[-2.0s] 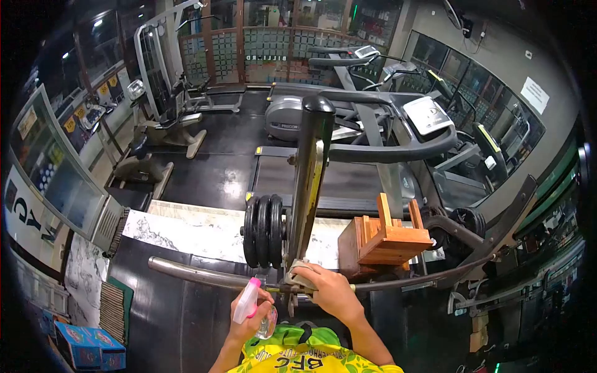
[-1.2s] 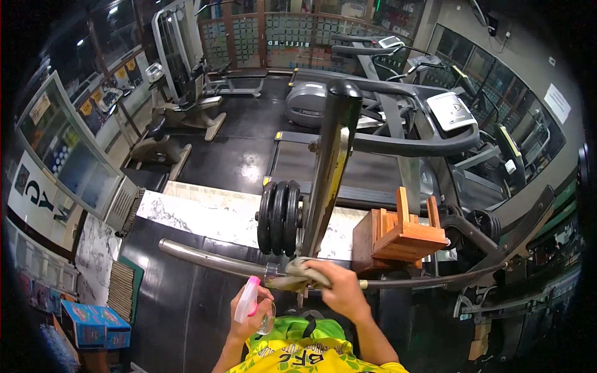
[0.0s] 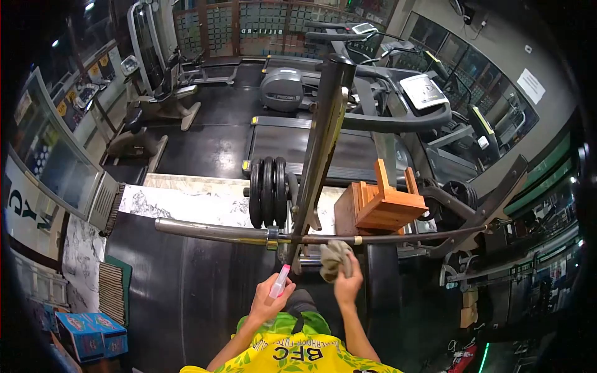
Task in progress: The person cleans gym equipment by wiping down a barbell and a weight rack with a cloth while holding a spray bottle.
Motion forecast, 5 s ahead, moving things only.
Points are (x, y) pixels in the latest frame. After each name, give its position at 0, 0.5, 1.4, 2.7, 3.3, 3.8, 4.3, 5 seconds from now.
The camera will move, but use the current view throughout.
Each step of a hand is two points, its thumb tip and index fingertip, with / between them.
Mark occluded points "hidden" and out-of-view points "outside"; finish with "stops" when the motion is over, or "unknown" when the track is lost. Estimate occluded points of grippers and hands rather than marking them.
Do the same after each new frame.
spray bottle with pink nozzle: (278, 286) (257, 305) (251, 303) (262, 303) (253, 304) (263, 307) (261, 310) (272, 303)
beige cleaning cloth: (335, 259) (293, 257) (354, 241) (329, 248) (330, 241) (345, 238) (341, 233) (329, 242)
left hand: (295, 286)/(288, 285) (274, 303)/(269, 300) (268, 302)/(263, 298) (279, 304)/(274, 300) (270, 305)/(265, 301) (280, 307)/(275, 303) (278, 311)/(273, 306) (289, 304)/(284, 298)
right hand: (340, 266)/(345, 252) (291, 264)/(282, 252) (360, 251)/(358, 235) (331, 262)/(332, 246) (339, 240)/(337, 235) (341, 238)/(340, 223) (332, 233)/(331, 222) (339, 242)/(336, 235)

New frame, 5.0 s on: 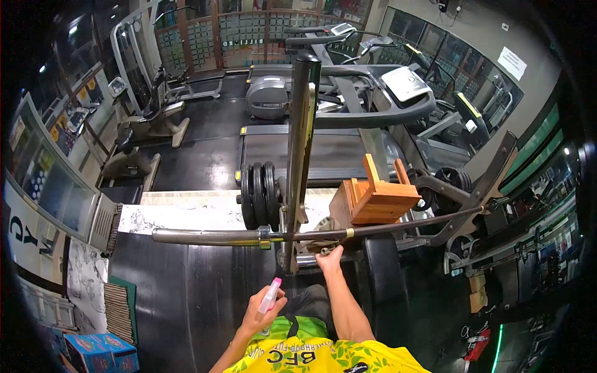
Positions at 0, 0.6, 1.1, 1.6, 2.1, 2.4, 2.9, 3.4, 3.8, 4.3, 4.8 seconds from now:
spray bottle with pink nozzle: (269, 300) (290, 285) (333, 267) (354, 262) (367, 247) (366, 219) (365, 181) (356, 210) (364, 222) (364, 228) (372, 222)
beige cleaning cloth: (324, 239) (353, 243) (358, 209) (360, 205) (371, 201) (368, 181) (366, 166) (354, 171) (336, 87) (312, 128) (282, 49)
left hand: (286, 300)/(281, 294) (306, 289)/(297, 271) (349, 263)/(336, 247) (371, 252)/(354, 247) (385, 232)/(363, 228) (376, 203)/(367, 205) (374, 168)/(365, 169) (362, 197)/(356, 200) (370, 210)/(362, 209) (369, 215)/(360, 213) (379, 211)/(372, 208)
right hand: (334, 238)/(330, 231) (363, 242)/(359, 230) (367, 201)/(360, 195) (368, 196)/(358, 190) (379, 194)/(369, 190) (376, 175)/(367, 172) (373, 158)/(363, 156) (360, 163)/(350, 159) (340, 96)/(343, 75) (320, 139)/(318, 119) (296, 49)/(277, 39)

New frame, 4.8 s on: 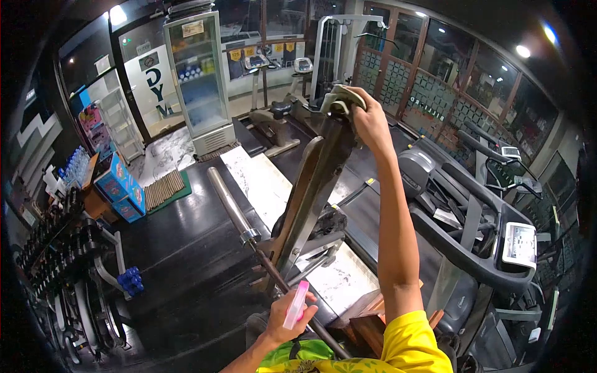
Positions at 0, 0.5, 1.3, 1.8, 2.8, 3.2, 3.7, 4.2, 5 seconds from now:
spray bottle with pink nozzle: (297, 306) (284, 312) (278, 311) (274, 314) (278, 315) (285, 315) (280, 317) stops
beige cleaning cloth: (342, 101) (352, 169) (333, 200) (326, 143) (315, 169) (289, 238) (311, 173) (307, 227) (296, 244)
left hand: (315, 308)/(311, 298) (302, 312)/(298, 302) (296, 311)/(291, 301) (293, 312)/(288, 302) (296, 314)/(291, 303) (304, 315)/(300, 304) (298, 316)/(293, 305) stops
right hand: (355, 106)/(344, 89) (352, 183)/(356, 162) (338, 217)/(340, 191) (321, 173)/(313, 148) (308, 193)/(308, 171) (294, 254)/(288, 236) (303, 202)/(310, 178) (311, 241)/(318, 221) (304, 255)/(311, 236)

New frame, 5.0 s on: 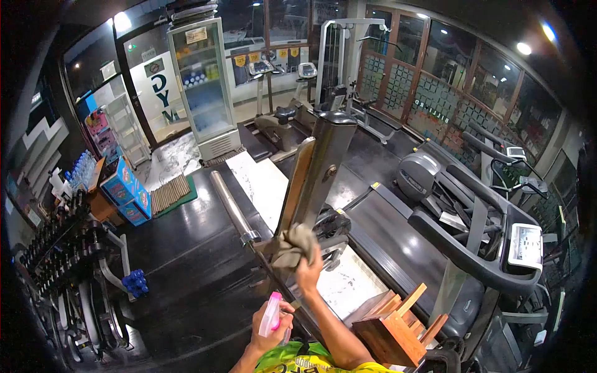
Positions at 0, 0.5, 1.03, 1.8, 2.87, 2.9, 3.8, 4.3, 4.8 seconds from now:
spray bottle with pink nozzle: (271, 316) (273, 314) (269, 316) (274, 313) (257, 318) (256, 319) (254, 335) (263, 331) (261, 326)
beige cleaning cloth: (294, 246) (312, 232) (336, 167) (332, 160) (281, 235) (279, 241) (273, 253) (269, 271) (293, 241)
left hand: (290, 317)/(287, 307) (290, 314)/(286, 304) (288, 316)/(283, 306) (293, 313)/(288, 303) (276, 316)/(271, 308) (274, 316)/(270, 309) (270, 330)/(265, 324) (281, 328)/(278, 329) (279, 324)/(275, 321)
right hand: (302, 257)/(309, 238) (311, 252)/(310, 233) (339, 186)/(345, 157) (337, 184)/(339, 154) (279, 252)/(278, 234) (276, 261)/(276, 243) (274, 261)/(278, 240) (284, 270)/(280, 251) (286, 254)/(284, 250)

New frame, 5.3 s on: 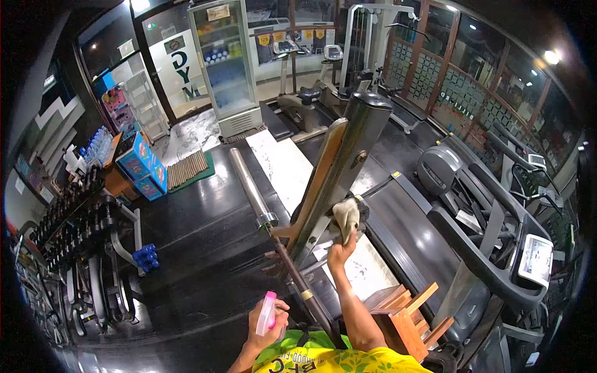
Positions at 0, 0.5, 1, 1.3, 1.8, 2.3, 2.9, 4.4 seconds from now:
spray bottle with pink nozzle: (267, 315) (273, 314) (275, 312) (280, 309) (280, 306) (275, 304) (279, 301) (237, 321)
beige cleaning cloth: (346, 219) (320, 253) (389, 131) (358, 184) (373, 150) (397, 127) (362, 88) (302, 239)
left hand: (286, 314)/(281, 308) (292, 313)/(286, 307) (294, 311)/(291, 309) (298, 309)/(296, 303) (298, 306)/(296, 299) (293, 305)/(291, 298) (297, 303)/(294, 294) (252, 327)/(250, 318)
right hand: (335, 245)/(343, 222) (322, 260)/(324, 247) (386, 136)/(394, 115) (356, 208)/(360, 183) (371, 168)/(372, 152) (401, 132)/(398, 110) (377, 106)/(360, 83) (302, 257)/(305, 236)

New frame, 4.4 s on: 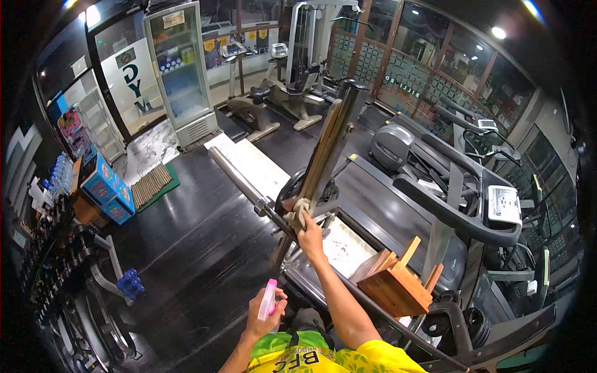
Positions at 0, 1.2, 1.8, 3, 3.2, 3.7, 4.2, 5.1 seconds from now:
spray bottle with pink nozzle: (269, 302) (263, 313) (266, 302) (270, 276) (273, 273) (249, 271) (244, 277) (248, 289)
beige cleaning cloth: (299, 214) (302, 251) (301, 238) (303, 248) (316, 261) (324, 273) (327, 272) (330, 272)
left hand: (285, 303)/(281, 294) (280, 314)/(275, 303) (282, 303)/(278, 293) (286, 279)/(284, 269) (287, 277)/(287, 267) (262, 276)/(264, 267) (256, 285)/(258, 276) (259, 299)/(263, 289)
right hand: (303, 231)/(301, 211) (312, 261)/(303, 251) (305, 254)/(302, 237) (310, 261)/(309, 245) (316, 251)/(311, 243) (320, 292)/(318, 278) (331, 280)/(331, 273) (334, 262)/(338, 268)

